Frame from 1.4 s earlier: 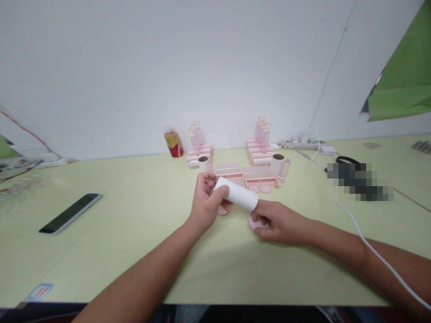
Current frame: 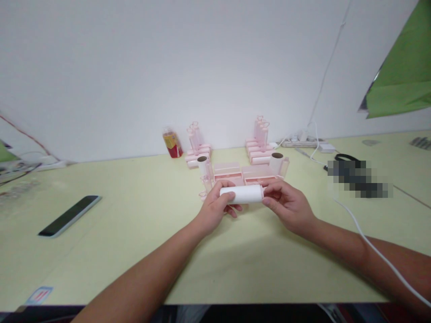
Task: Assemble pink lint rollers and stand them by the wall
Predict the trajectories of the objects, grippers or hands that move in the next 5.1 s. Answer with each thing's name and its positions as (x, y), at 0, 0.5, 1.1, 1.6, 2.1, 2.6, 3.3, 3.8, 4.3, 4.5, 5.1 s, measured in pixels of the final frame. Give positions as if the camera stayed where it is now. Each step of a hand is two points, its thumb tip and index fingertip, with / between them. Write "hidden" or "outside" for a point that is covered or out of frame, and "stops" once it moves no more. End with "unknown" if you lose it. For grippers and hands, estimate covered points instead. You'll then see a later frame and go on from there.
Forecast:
white lint paper roll: (241, 195) (246, 197) (253, 207) (253, 206) (253, 206) (254, 205) (254, 203) (260, 213) (263, 202) (265, 195) (260, 194)
pink round end cap: hidden hidden hidden hidden hidden hidden hidden (227, 216) (234, 214) (238, 203) (240, 197)
left hand: (237, 194)/(233, 189) (247, 204)/(247, 201) (259, 225)/(258, 210) (259, 222)/(258, 205) (259, 223)/(258, 205) (260, 223)/(258, 206) (238, 194)/(244, 201) (228, 218)/(225, 221) (237, 221)/(233, 217) (241, 209)/(234, 205) (244, 205)/(238, 194)
right hand: (264, 200)/(264, 195) (269, 193)/(264, 183) (259, 210)/(253, 184) (258, 210)/(260, 178) (257, 210)/(256, 183) (259, 210)/(267, 174) (262, 204)/(260, 184) (264, 210)/(260, 193) (271, 194)/(267, 183) (274, 186)/(271, 179) (272, 187)/(270, 184)

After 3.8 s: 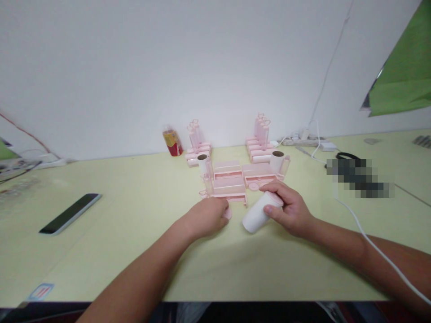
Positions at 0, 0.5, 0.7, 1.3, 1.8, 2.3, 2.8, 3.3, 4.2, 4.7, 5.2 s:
white lint paper roll: (261, 212) (264, 200) (266, 194) (261, 193) (259, 211) (259, 210) (259, 210) (259, 210) (259, 210) (258, 207) (259, 206)
pink round end cap: (228, 214) (235, 212) (239, 201) (240, 195) (245, 195) (244, 195) (243, 196) (243, 195) (243, 196) (244, 193) (246, 190)
left hand: (228, 216)/(225, 219) (238, 220)/(234, 215) (242, 207)/(235, 204) (245, 203)/(239, 192) (246, 206)/(243, 195) (245, 205)/(247, 192) (245, 206)/(245, 193) (246, 206)/(246, 193) (245, 206)/(242, 193) (248, 211)/(242, 190) (245, 206)/(239, 182)
right hand: (265, 208)/(261, 191) (272, 192)/(268, 182) (276, 184)/(272, 178) (273, 186)/(271, 182) (255, 225)/(245, 203) (256, 221)/(244, 201) (256, 222)/(244, 205) (256, 223)/(244, 203) (256, 222)/(244, 204) (257, 217)/(246, 201) (257, 212)/(249, 203)

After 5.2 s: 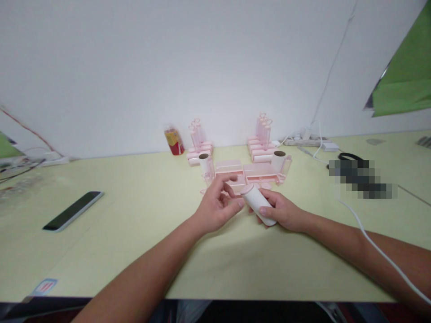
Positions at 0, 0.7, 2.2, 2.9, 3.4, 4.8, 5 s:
pink roller housing: hidden (229, 198) (229, 198) (234, 212) (235, 220) (226, 231) (226, 231)
left hand: (246, 206)/(240, 181) (201, 172)/(198, 164) (213, 175)/(211, 173) (233, 210)/(233, 206) (232, 215)/(227, 219) (237, 219)/(231, 222) (238, 219)/(232, 222)
right hand: (258, 212)/(250, 202) (259, 212)/(249, 201) (259, 210)/(253, 187) stops

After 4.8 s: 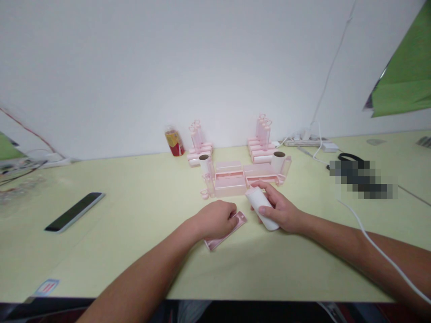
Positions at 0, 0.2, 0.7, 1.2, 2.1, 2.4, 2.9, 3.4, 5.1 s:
white lint paper roll: (264, 209) (264, 209) (263, 208) (263, 209) (264, 208) (263, 208) (263, 201) (259, 203) (248, 215)
pink roller housing: (226, 231) (226, 231) (226, 231) (225, 231) (226, 231) (227, 230) (231, 218) (225, 217) hidden
left hand: (237, 219)/(231, 223) (238, 220)/(232, 223) (239, 220)/(232, 223) (241, 220)/(232, 223) (240, 220)/(233, 221) (242, 218)/(234, 221) (233, 204)/(236, 198) (234, 199)/(239, 192) unknown
right hand: (258, 210)/(253, 188) (259, 210)/(253, 188) (259, 210)/(252, 187) (259, 209)/(252, 187) (258, 208)/(253, 187) (258, 209)/(252, 187) (261, 193)/(257, 185) (260, 190)/(258, 190) (250, 212)/(244, 201)

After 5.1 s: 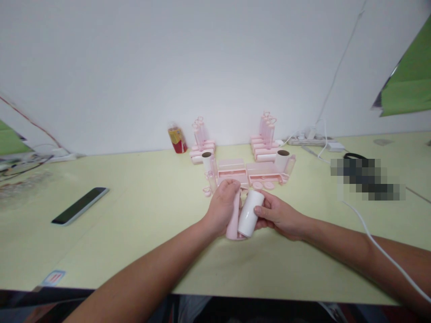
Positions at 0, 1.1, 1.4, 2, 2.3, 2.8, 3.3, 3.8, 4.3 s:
white lint paper roll: (251, 214) (256, 216) (259, 217) (259, 225) (259, 225) (254, 222) stops
pink round end cap: (257, 193) (262, 195) (267, 199) hidden hidden hidden hidden hidden hidden
pink roller housing: hidden (244, 209) (247, 210) (245, 215) (245, 215) (242, 223) stops
right hand: (253, 211)/(247, 199) (265, 189)/(240, 199) (268, 195)/(241, 212) (263, 202)/(246, 227) (261, 202)/(244, 226) (260, 198)/(242, 222) (257, 206)/(245, 224) (251, 221)/(245, 230) (248, 232)/(245, 230)

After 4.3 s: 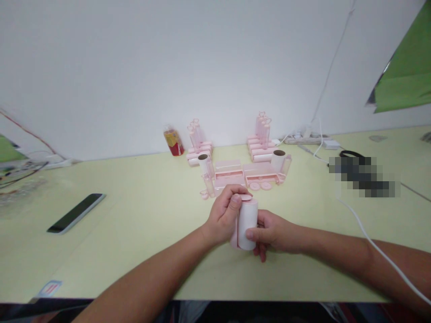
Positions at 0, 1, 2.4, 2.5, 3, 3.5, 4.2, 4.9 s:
white lint paper roll: (248, 224) (247, 223) (251, 214) (251, 214) (267, 192) (267, 190) (269, 199) (268, 199)
pink roller housing: (236, 225) (236, 224) (240, 215) (240, 215) (255, 194) (256, 190) (259, 202) (258, 203)
translucent pink roller handle: (210, 187) (210, 187) (210, 187) (210, 187) (210, 187) (211, 184) (239, 199) (248, 205)
left hand: (239, 197)/(246, 194) (238, 196)/(244, 193) (240, 193)/(242, 188) (239, 191)/(242, 187) (210, 175)/(206, 164) (214, 182)/(212, 180) (248, 210)/(247, 196) (249, 207)/(250, 210)
right hand: (244, 235)/(242, 233) (245, 233)/(242, 228) (250, 224)/(244, 213) (250, 221)/(244, 212) (266, 190)/(255, 196) (262, 197)/(256, 194) (261, 199)/(256, 197) (258, 200)/(255, 196)

